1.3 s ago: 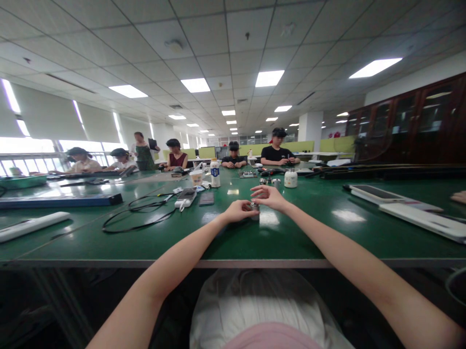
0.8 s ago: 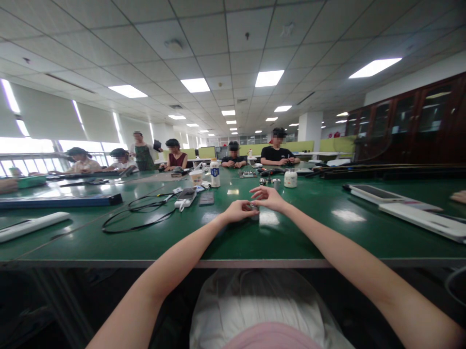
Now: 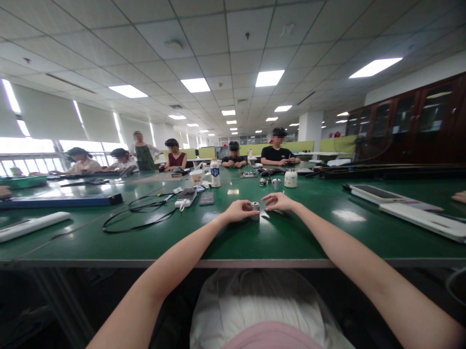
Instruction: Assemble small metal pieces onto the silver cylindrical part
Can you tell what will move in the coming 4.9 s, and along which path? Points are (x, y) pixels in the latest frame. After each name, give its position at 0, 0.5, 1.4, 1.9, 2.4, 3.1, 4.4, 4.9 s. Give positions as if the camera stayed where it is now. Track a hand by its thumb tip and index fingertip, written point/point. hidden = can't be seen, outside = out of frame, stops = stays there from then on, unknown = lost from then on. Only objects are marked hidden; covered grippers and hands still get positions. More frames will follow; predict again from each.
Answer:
right hand: (267, 213)/(262, 201) (255, 201)/(253, 189) (253, 203)/(250, 193) (253, 203)/(252, 191) (264, 204)/(261, 192) (257, 200)/(255, 188) (254, 199)/(252, 187) (266, 212)/(261, 201)

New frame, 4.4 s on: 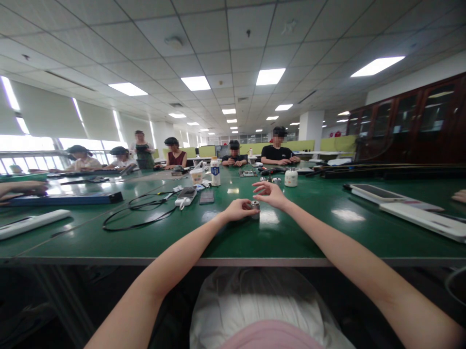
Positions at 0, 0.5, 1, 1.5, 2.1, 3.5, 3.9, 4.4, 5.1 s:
right hand: (254, 198)/(253, 186) (266, 211)/(261, 200) (257, 198)/(255, 184) (253, 199)/(251, 188) (253, 200)/(252, 187) (271, 212)/(266, 199) (270, 210)/(265, 201) (255, 199)/(253, 190) (254, 199)/(252, 193)

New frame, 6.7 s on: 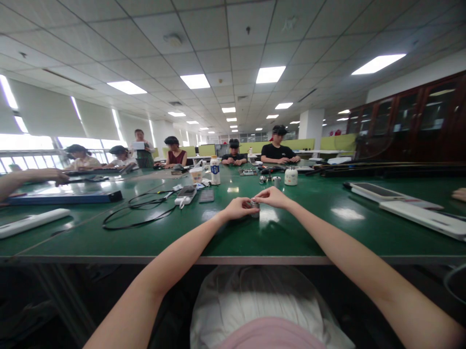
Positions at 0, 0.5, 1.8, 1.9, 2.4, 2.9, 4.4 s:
right hand: (254, 200)/(254, 201) (266, 205)/(267, 204) (253, 200)/(251, 193) (253, 197)/(252, 192) (253, 200)/(251, 193) (254, 196)/(253, 191) (260, 197)/(258, 190)

